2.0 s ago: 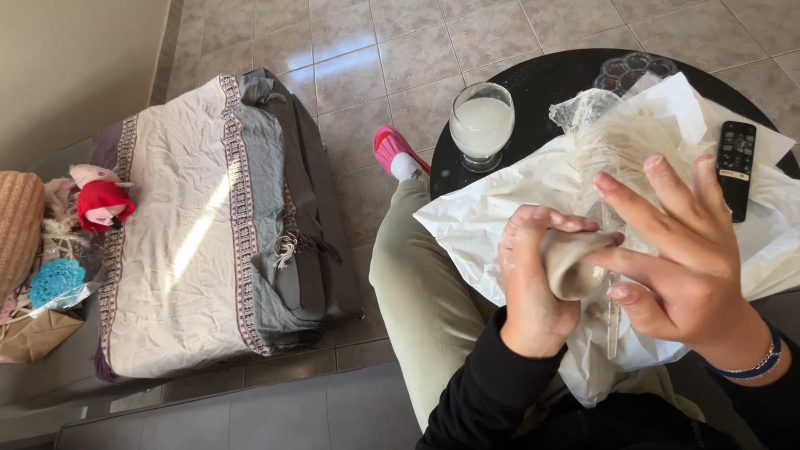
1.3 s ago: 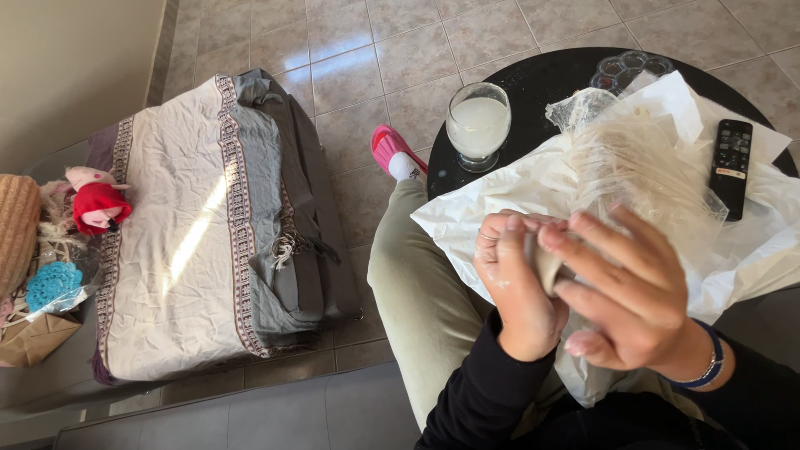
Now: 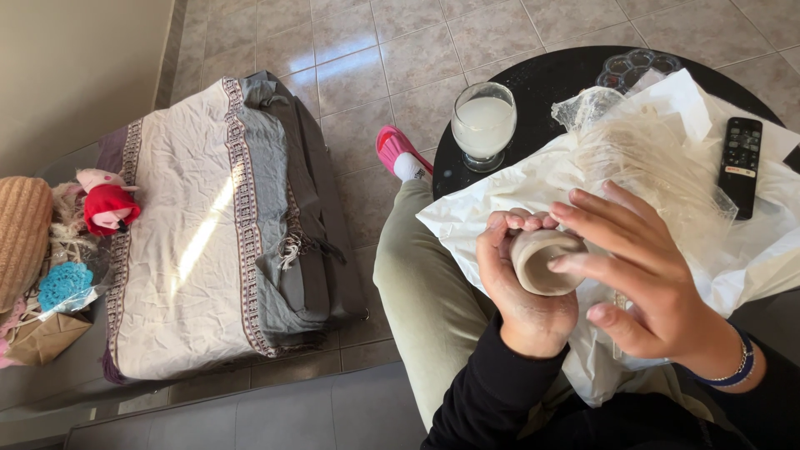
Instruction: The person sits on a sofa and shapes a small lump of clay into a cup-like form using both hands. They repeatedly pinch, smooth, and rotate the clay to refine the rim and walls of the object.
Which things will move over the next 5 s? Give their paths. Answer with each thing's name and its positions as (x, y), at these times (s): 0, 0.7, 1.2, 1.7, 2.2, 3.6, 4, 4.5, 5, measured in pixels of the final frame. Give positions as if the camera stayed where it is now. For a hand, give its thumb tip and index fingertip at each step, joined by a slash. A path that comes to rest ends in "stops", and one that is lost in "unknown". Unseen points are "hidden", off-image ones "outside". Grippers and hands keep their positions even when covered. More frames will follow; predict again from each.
small beige clay cup: (548, 262) (547, 259) (535, 259) (524, 260) (525, 261) (527, 268) (530, 272) (537, 260) (521, 260)
left hand: (496, 221)/(514, 232) (497, 218)/(515, 228) (485, 225)/(500, 230) (467, 229)/(487, 235) (472, 228)/(490, 235) (475, 235)/(493, 242) (476, 235)/(493, 241) (486, 217)/(504, 227) (472, 225)/(495, 221)
right hand: (592, 304)/(557, 262) (579, 309)/(553, 251) (589, 316)/(528, 269) (576, 358)/(523, 256) (577, 336)/(525, 266) (565, 336)/(526, 277) (622, 318)/(542, 306) (556, 298)/(554, 247) (536, 317)/(523, 265)

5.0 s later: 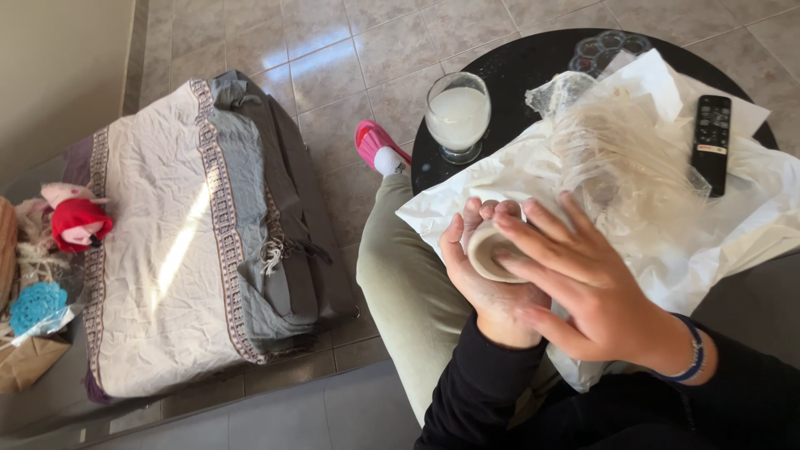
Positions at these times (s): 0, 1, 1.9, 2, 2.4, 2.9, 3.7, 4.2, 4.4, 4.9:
small beige clay cup: (502, 251) (522, 229) (554, 256) (543, 256) (519, 257) (533, 263) (563, 269) (536, 265) (518, 264) (525, 263)
left hand: (452, 218)/(475, 213) (467, 199)/(492, 199) (514, 218)/(539, 229) (501, 218)/(525, 223) (466, 217)/(493, 224) (486, 216)/(505, 233) (522, 222)/(544, 234) (483, 228)/(512, 230) (464, 225)/(490, 232) (471, 223)/(498, 233)
right hand: (519, 309)/(504, 256) (545, 286)/(564, 258) (554, 302)/(565, 269) (544, 316)/(544, 264) (549, 307)/(529, 273) (600, 286)/(569, 269) (606, 277)/(564, 253) (561, 322)/(536, 277) (552, 323)/(531, 277) (564, 292)/(531, 257)

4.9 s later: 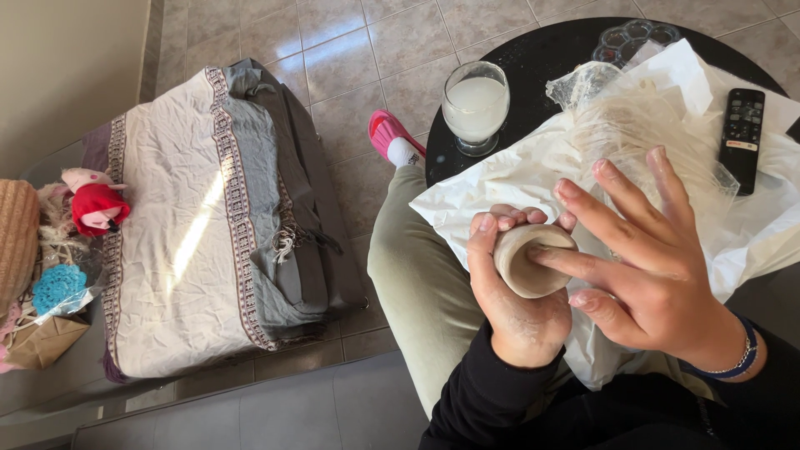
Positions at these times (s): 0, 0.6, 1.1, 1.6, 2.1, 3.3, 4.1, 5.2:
small beige clay cup: (535, 260) (571, 257) (550, 253) (532, 258) (574, 258) (558, 263) (526, 259) (581, 271)
left hand: (481, 219)/(508, 229) (527, 217)/(545, 225) (506, 218)/(525, 223) (476, 220)/(500, 229) (537, 216)/(552, 231) (516, 220)/(539, 237) (479, 225)/(502, 231) (556, 230)/(565, 248)
right hand: (576, 290)/(542, 254) (589, 279)/(573, 248) (551, 324)/(558, 265) (578, 286)/(544, 257) (606, 263)/(572, 245) (600, 279)/(563, 240) (541, 332)/(541, 280) (609, 322)/(580, 269)

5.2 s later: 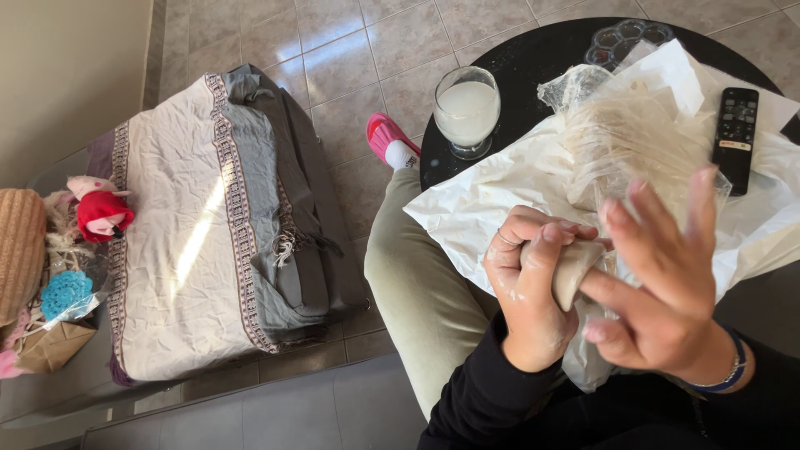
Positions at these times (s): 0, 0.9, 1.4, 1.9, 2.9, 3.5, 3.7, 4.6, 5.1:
small beige clay cup: (576, 273) (533, 264) (539, 235) (562, 257) (532, 263) (522, 268) (523, 267) (518, 242) (528, 235)
left hand: (551, 231)/(560, 249) (489, 221)/(508, 232) (496, 194)/(515, 163) (499, 218)/(547, 194) (477, 222)/(498, 233) (472, 245)/(499, 242) (476, 253)/(499, 248) (464, 206)/(505, 209) (481, 197)/(501, 202)
right hand: (603, 325)/(576, 270) (594, 281)/(542, 246) (522, 282)/(529, 184) (535, 275)/(550, 264) (554, 298)/(542, 259) (560, 323)/(533, 285) (595, 324)/(535, 295) (547, 291)/(533, 238) (541, 332)/(532, 254)

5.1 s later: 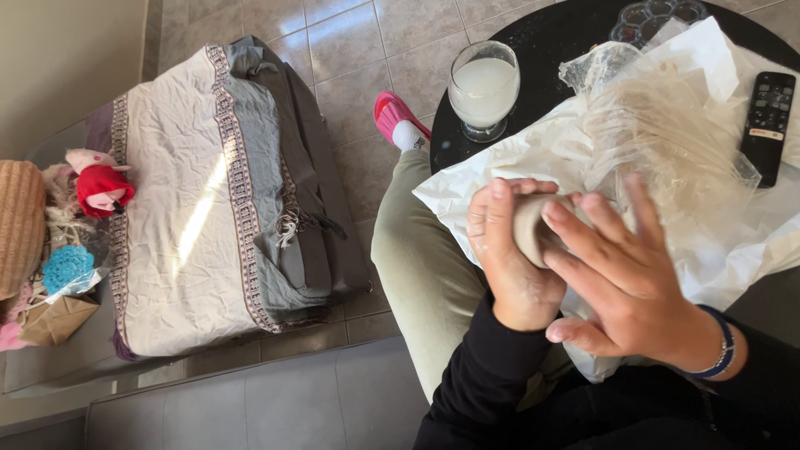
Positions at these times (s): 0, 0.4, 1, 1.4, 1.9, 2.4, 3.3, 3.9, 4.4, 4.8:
small beige clay cup: (545, 230) (576, 244) (572, 241) (550, 240) (547, 239) (584, 248) (553, 239) (572, 244) (571, 260) (573, 261)
left hand: (495, 189)/(517, 195) (548, 189)/(563, 200) (533, 189)/(555, 205) (497, 195)/(516, 206) (489, 186)/(507, 181) (502, 197)/(500, 146) (516, 194)/(507, 167) (533, 196)/(530, 191) (525, 216)/(539, 211) (533, 213)/(537, 211)
right hand: (556, 332)/(547, 250) (612, 286)/(594, 238) (633, 267)/(583, 236) (594, 301)/(551, 251) (598, 312)/(602, 221) (591, 252)/(559, 197) (565, 267)/(553, 201) (628, 405)/(577, 321) (626, 292)/(597, 244) (619, 321)/(571, 258)

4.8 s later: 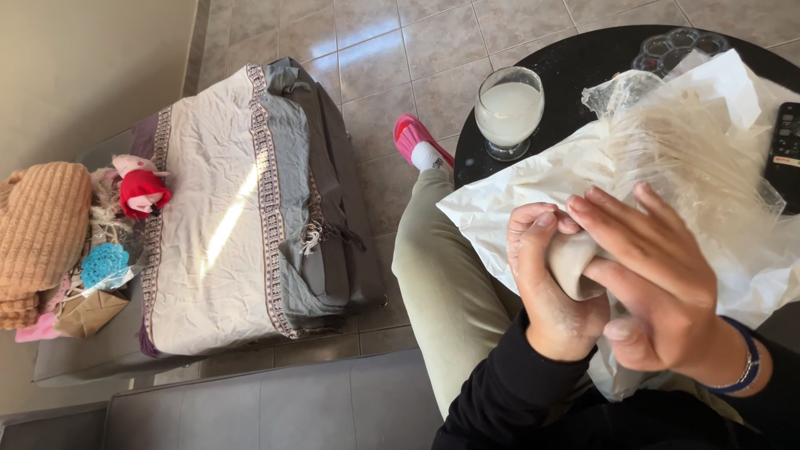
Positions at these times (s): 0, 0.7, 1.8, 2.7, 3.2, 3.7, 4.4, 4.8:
small beige clay cup: (579, 265) (569, 261) (580, 267) (577, 264) (580, 267) (542, 259) (570, 269) (542, 266)
left hand: (541, 219)/(545, 217) (529, 212)/(535, 214) (555, 213)/(565, 208) (543, 213)/(549, 214) (546, 216)/(554, 214) (499, 214)/(509, 217) (539, 216)/(547, 214) (501, 220)/(507, 219)
right hand: (620, 318)/(577, 262) (625, 303)/(575, 252) (593, 346)/(591, 274) (627, 300)/(594, 247) (616, 332)/(598, 262) (569, 337)/(553, 269) (611, 323)/(582, 270) (587, 343)/(552, 283)

